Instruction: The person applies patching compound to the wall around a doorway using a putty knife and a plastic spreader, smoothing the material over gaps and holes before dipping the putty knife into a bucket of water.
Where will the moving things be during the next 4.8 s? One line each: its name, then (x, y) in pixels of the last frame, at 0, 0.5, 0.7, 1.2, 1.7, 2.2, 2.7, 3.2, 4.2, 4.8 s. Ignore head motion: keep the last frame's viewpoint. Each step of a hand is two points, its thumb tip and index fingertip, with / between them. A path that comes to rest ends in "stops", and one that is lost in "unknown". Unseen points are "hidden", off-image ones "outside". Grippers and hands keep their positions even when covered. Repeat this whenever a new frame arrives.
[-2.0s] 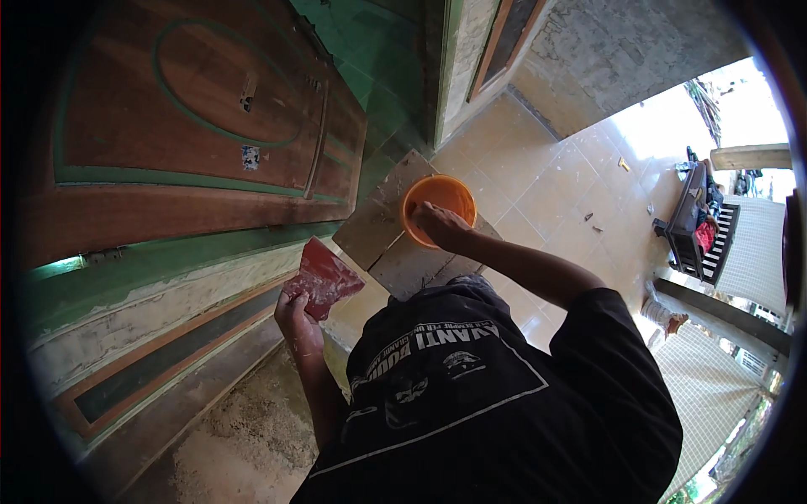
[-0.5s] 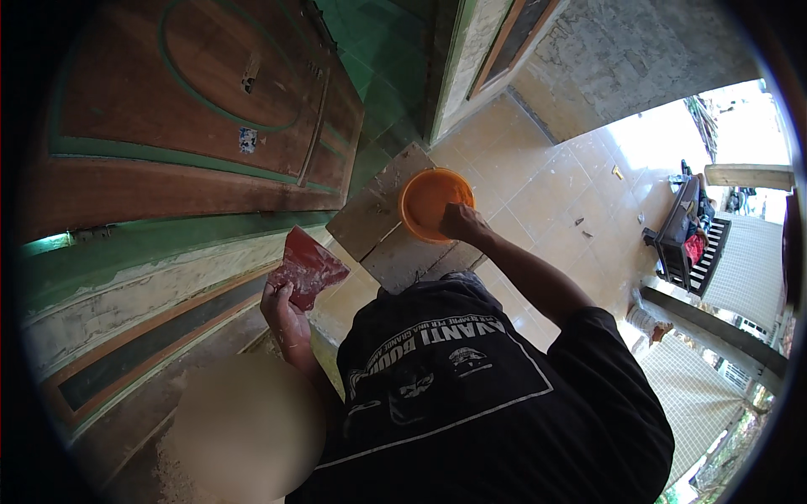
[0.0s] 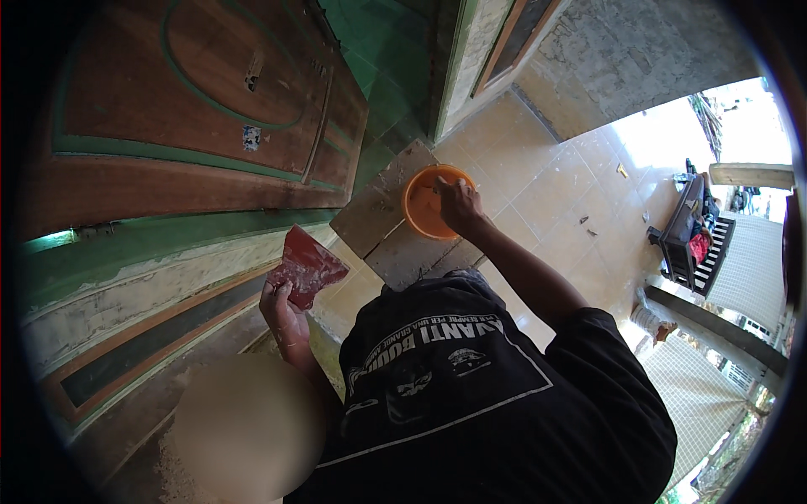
red plastic spreader: (306, 268) (305, 274) (301, 275) (299, 279) (297, 281) (298, 281) (300, 280) (299, 277) (296, 279) (292, 286)
metal putty knife: (439, 189) (425, 196) (427, 200) (422, 203) (434, 195) (437, 185) (437, 186) (426, 192) (436, 191) (422, 201)
left hand: (288, 285)/(284, 268) (287, 291)/(282, 275) (285, 294)/(280, 277) (281, 298)/(278, 281) (279, 302)/(275, 285) (279, 301)/(275, 284) (282, 301)/(277, 283) (281, 296)/(278, 279) (278, 300)/(274, 283) (274, 306)/(270, 289)
right hand: (442, 195)/(442, 186) (434, 201)/(438, 183) (439, 211)/(442, 200) (431, 202)/(434, 195) (433, 193)/(438, 192) (439, 187)/(442, 185) (439, 185)/(441, 183) (437, 188)/(443, 188) (435, 196)/(435, 194) (422, 199)/(427, 201)

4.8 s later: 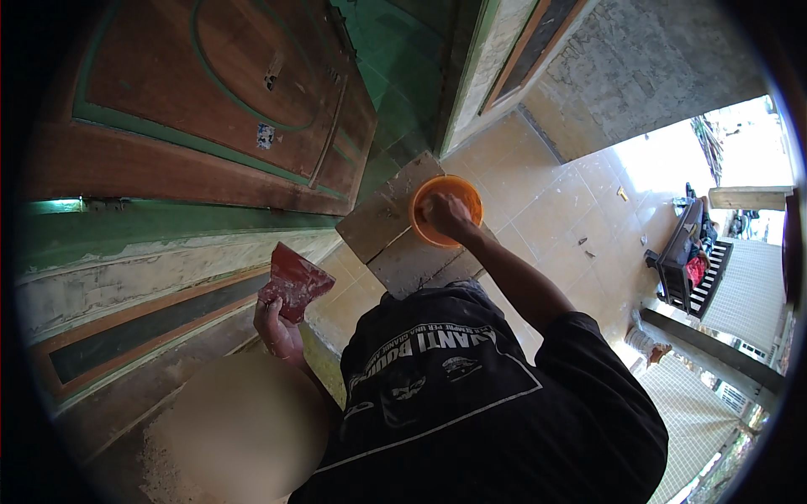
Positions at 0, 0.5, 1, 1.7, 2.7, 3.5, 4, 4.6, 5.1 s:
red plastic spreader: (296, 282) (298, 281) (293, 283) (298, 280) (295, 271) (291, 243) (293, 242) (305, 242) (300, 244)
metal putty knife: (427, 210) (430, 211) (427, 211) (436, 219) (434, 218) (465, 203) (445, 215) (450, 205) (438, 207)
left hand: (277, 300)/(274, 284) (279, 300)/(274, 283) (276, 302)/(271, 285) (279, 297)/(277, 282) (276, 288)/(275, 272) (273, 256)/(271, 242) (275, 257)/(273, 241) (284, 257)/(282, 241) (281, 259)/(278, 242)
right hand: (428, 208)/(432, 210) (437, 211)/(436, 208) (435, 207)/(438, 208) (442, 218)/(440, 212) (441, 216)/(442, 209) (466, 209)/(465, 203) (453, 209)/(454, 212) (458, 213)/(455, 205) (441, 210)/(440, 204)

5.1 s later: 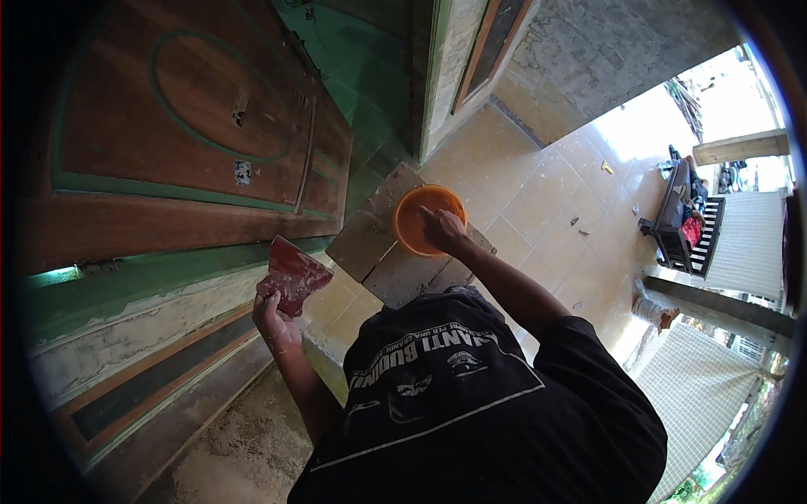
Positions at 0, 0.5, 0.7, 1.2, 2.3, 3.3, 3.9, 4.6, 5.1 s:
red plastic spreader: (293, 276) (293, 279) (289, 288) (289, 290) (303, 277) (340, 263) (396, 265) (392, 243) (402, 246)
metal putty knife: (422, 217) (420, 213) (440, 205) (440, 209) (448, 236) (455, 234) (444, 244) (452, 252) (478, 223)
left hand: (276, 294)/(271, 277) (275, 298)/(271, 281) (272, 305)/(268, 289) (273, 308)/(270, 292) (284, 294)/(282, 277) (321, 272)/(324, 261) (385, 268)/(384, 255) (379, 242)/(381, 225) (386, 238)/(387, 221)
right hand: (425, 219)/(424, 213) (423, 218)/(423, 215) (437, 212)/(436, 205) (451, 216)/(452, 205) (456, 254)/(468, 254) (467, 245)/(457, 261) (455, 265)/(458, 255) (481, 257)/(480, 242) (500, 237)/(477, 256)

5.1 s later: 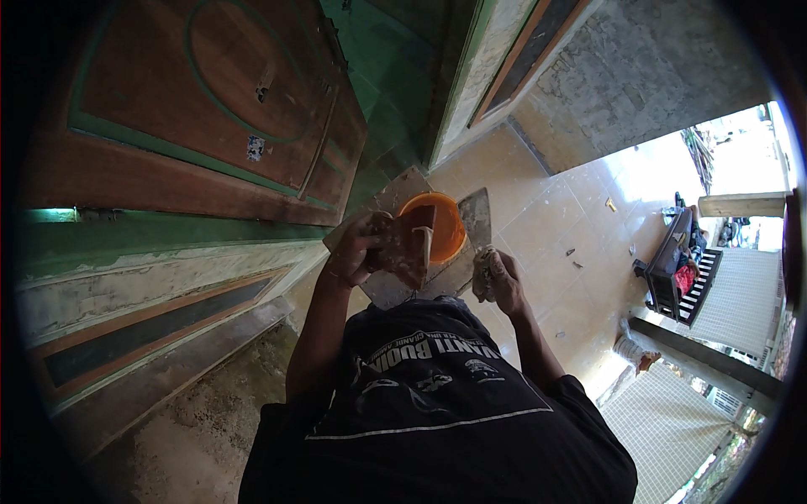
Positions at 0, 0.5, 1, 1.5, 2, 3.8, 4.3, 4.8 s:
red plastic spreader: (402, 246) (393, 252) (369, 204) (386, 239) (394, 238) (400, 248) (384, 265) (352, 229)
metal putty knife: (480, 236) (445, 268) (453, 255) (448, 243) (479, 219) (473, 221) (449, 250) (439, 260)
left hand: (388, 236)/(391, 219) (379, 236)/(385, 218) (352, 217)/(340, 190) (386, 256)/(386, 235) (368, 246)/(369, 227) (382, 265)/(383, 246) (348, 253)/(351, 230) (329, 249)/(311, 222)
right hand: (499, 253)/(474, 268) (469, 276)/(472, 295) (484, 272)/(475, 297) (480, 264)/(467, 283) (514, 260)/(474, 261) (510, 266)/(481, 283) (491, 269)/(493, 245) (486, 290)/(473, 308)

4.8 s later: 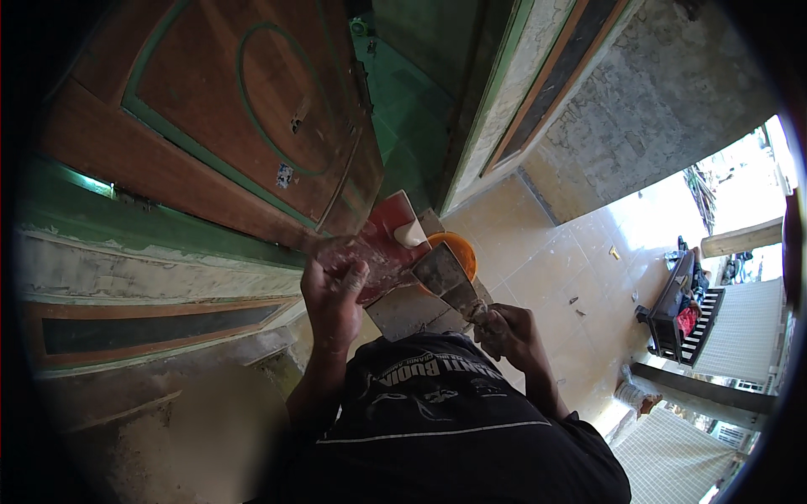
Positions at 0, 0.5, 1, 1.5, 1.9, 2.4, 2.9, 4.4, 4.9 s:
red plastic spreader: (382, 249) (430, 290) (373, 270) (390, 261) (394, 263) (348, 262) (387, 287) (365, 275) (319, 271)
metal putty knife: (453, 285) (467, 256) (460, 275) (440, 281) (441, 282) (443, 269) (439, 258) (420, 270) (410, 255)
left hand: (360, 264)/(347, 240) (408, 292)/(406, 276) (347, 273)/(347, 250) (373, 282)/(369, 263) (373, 296)/(385, 279) (333, 292)/(342, 279) (360, 296)/(351, 278) (335, 284)/(319, 258) (291, 286)/(286, 263)
right hand: (493, 310)/(481, 330) (502, 290)/(483, 307) (495, 300)/(500, 288) (482, 302)/(471, 328) (481, 296)/(467, 317) (485, 292)/(473, 309) (463, 294)/(453, 292) (466, 306)/(444, 315) (457, 298)/(444, 308)

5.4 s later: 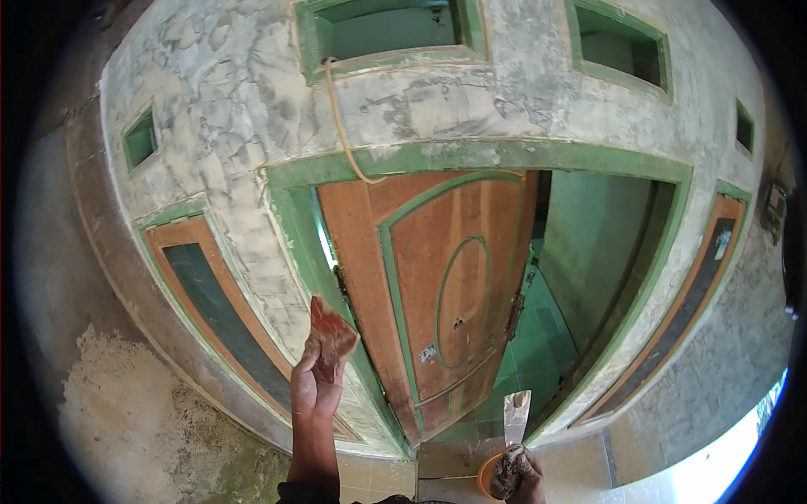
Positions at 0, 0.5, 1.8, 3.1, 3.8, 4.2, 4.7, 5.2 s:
red plastic spreader: (329, 339) (266, 314) outside (439, 27) (434, 28) (414, 25) (426, 27) (430, 28)
metal putty knife: (514, 426) (507, 411) (542, 412) (546, 416) (548, 417) stops
left hand: (313, 343)/(319, 329) (256, 342)/(254, 329) (376, 41)/(395, 1) (421, 59)/(447, 34) (410, 17)/outside (393, 17)/outside (414, 11)/(419, 9) (410, 17)/(415, 14)
right hand: (525, 452)/(506, 457) (520, 436)/(506, 444) (550, 438)/(536, 450) (552, 442)/(536, 442) stops

